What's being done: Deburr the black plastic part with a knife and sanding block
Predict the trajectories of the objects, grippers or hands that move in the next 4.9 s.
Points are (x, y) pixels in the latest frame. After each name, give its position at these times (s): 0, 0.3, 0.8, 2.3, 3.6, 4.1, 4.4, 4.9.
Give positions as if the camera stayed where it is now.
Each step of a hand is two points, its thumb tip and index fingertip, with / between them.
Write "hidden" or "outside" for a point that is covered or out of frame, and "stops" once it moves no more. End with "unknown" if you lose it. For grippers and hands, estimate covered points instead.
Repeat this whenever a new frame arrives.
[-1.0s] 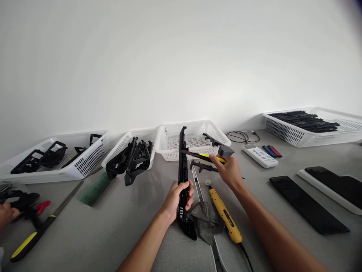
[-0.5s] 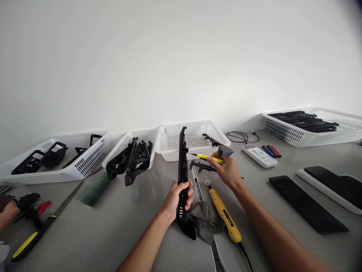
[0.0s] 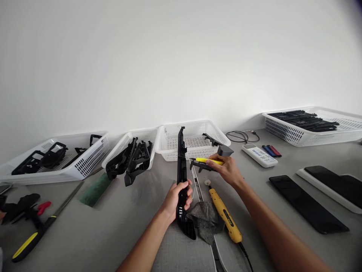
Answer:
long black plastic part: (182, 181) (182, 182) (181, 182) (179, 180) (176, 178) (177, 178) (176, 176) (179, 164)
yellow and black handled knife: (204, 161) (199, 167) (200, 166) (197, 168) (197, 165) (200, 162) (196, 165) (202, 160)
left hand: (189, 182)/(190, 184) (189, 182)/(191, 185) (188, 182)/(190, 184) (189, 182)/(188, 183) (187, 181)/(185, 174) (187, 181)/(185, 174) (185, 181)/(185, 172) (185, 182)/(189, 174)
right hand: (205, 161)/(207, 164) (205, 165)/(208, 170) (204, 165)/(205, 167) (202, 171)/(203, 169) (203, 162)/(204, 171) (205, 160)/(206, 167) (203, 162)/(205, 170) (204, 158)/(205, 162)

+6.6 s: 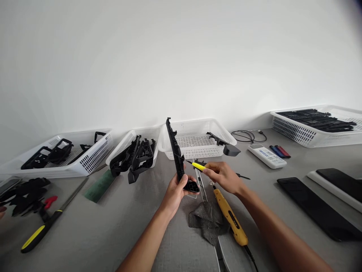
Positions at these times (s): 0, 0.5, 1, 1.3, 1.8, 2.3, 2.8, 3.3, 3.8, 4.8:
left hand: (188, 175)/(188, 166) (183, 172)/(185, 165) (180, 170)/(184, 164) (175, 168)/(184, 164) (172, 168)/(185, 168) stops
right hand: (202, 170)/(207, 179) (204, 171)/(208, 179) (204, 170)/(209, 180) (204, 172)/(213, 182) (206, 165)/(206, 181) (206, 164)/(207, 180) (202, 173)/(202, 175) (205, 176)/(208, 181) (208, 161)/(209, 172) (202, 170)/(204, 176)

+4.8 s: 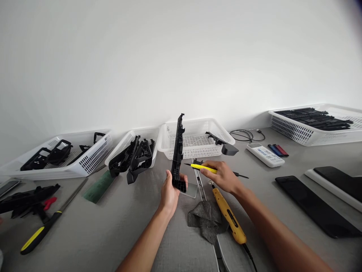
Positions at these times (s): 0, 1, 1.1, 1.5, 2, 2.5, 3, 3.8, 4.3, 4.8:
long black plastic part: (178, 153) (174, 154) (174, 153) (174, 154) (169, 153) (169, 152) (170, 152) (171, 153) stops
yellow and black handled knife: (201, 167) (193, 176) (193, 176) (194, 176) (197, 179) (199, 176) (199, 174) (195, 174) (199, 170) (193, 172)
left hand: (169, 168)/(182, 168) (162, 166)/(177, 166) (161, 166)/(177, 167) (163, 165)/(177, 172) (161, 165)/(172, 168) (161, 164)/(170, 170) (160, 166)/(172, 166) (163, 166)/(175, 169) stops
right hand: (200, 170)/(202, 175) (200, 175)/(211, 184) (199, 176)/(211, 183) (200, 177)/(212, 184) (203, 178)/(215, 185) (204, 177)/(217, 184) (204, 174)/(216, 182) (202, 174)/(212, 182) (200, 173)/(200, 175) (200, 176)/(198, 171)

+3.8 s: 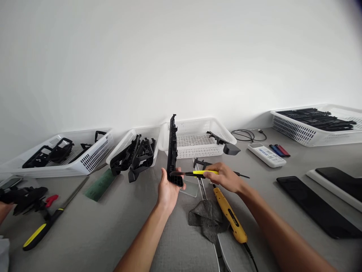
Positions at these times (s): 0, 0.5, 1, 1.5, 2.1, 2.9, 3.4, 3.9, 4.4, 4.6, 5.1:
long black plastic part: (172, 152) (173, 152) (174, 154) (179, 154) (181, 152) (181, 151) (180, 151) (182, 155) (183, 157) (181, 157) (179, 157)
yellow and black handled knife: (196, 173) (200, 169) (194, 171) (199, 169) (198, 168) (199, 171) (200, 167) (201, 169) (201, 166) (201, 165) (204, 161)
left hand: (164, 165)/(176, 168) (165, 165)/(179, 168) (165, 164)/(176, 167) (188, 176)/(185, 169) (196, 180)/(198, 183) (194, 178)/(196, 182) (192, 175)/(196, 178) (187, 175)/(191, 174) (188, 175)/(189, 176) (187, 174)/(189, 176) (187, 174)/(189, 181)
right hand: (203, 173)/(213, 181) (202, 173)/(202, 174) (201, 175)/(200, 170) (201, 170)/(199, 171) (204, 166)/(210, 176) (205, 169)/(216, 177) (206, 164)/(217, 174) (206, 166)/(216, 175) (208, 163)/(217, 172) (208, 163)/(218, 172) (211, 161)/(218, 170)

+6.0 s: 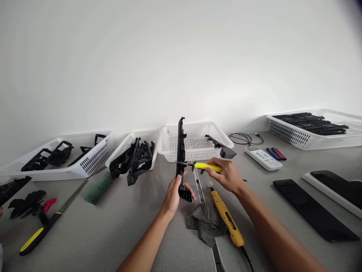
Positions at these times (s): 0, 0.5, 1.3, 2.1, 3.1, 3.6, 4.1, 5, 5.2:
long black plastic part: (180, 160) (179, 161) (187, 168) (183, 166) (179, 180) (179, 182) (180, 186) (174, 206) (174, 205)
left hand: (180, 174)/(188, 171) (182, 176)/(188, 173) (184, 179)/(186, 183) (182, 177)/(182, 181) (183, 177)/(186, 175) (186, 177)/(185, 186) (186, 181)/(187, 183) (173, 171)/(175, 174) (172, 171)/(174, 172)
right hand: (205, 167)/(207, 169) (207, 165)/(209, 172) (210, 163)/(215, 173) (211, 159)/(216, 170) (206, 162)/(210, 172) (208, 160)/(211, 169) (205, 166)/(205, 165) (204, 165)/(207, 173) (206, 163)/(209, 171)

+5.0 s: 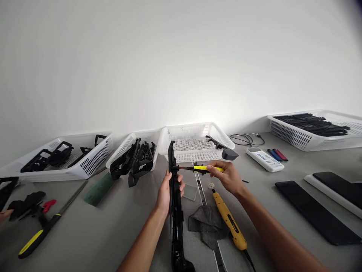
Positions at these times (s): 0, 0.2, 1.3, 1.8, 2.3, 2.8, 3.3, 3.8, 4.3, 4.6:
yellow and black handled knife: (201, 168) (202, 166) (201, 167) (199, 168) (205, 164) (205, 162) (208, 160) stops
left hand: (175, 172)/(176, 175) (173, 172)/(176, 174) (177, 174)/(179, 166) (178, 176)/(180, 181) (179, 176)/(184, 176) (180, 176)/(185, 176) (179, 176)/(185, 173) (180, 176)/(186, 175) (180, 176)/(187, 175) (179, 176)/(182, 183)
right hand: (206, 166)/(209, 174) (208, 164)/(211, 173) (208, 165)/(211, 173) (208, 163)/(211, 173) (209, 162)/(209, 169) (207, 164)/(206, 165) (211, 160)/(209, 164) (212, 159)/(211, 159) (211, 159)/(211, 158) (213, 158)/(212, 165)

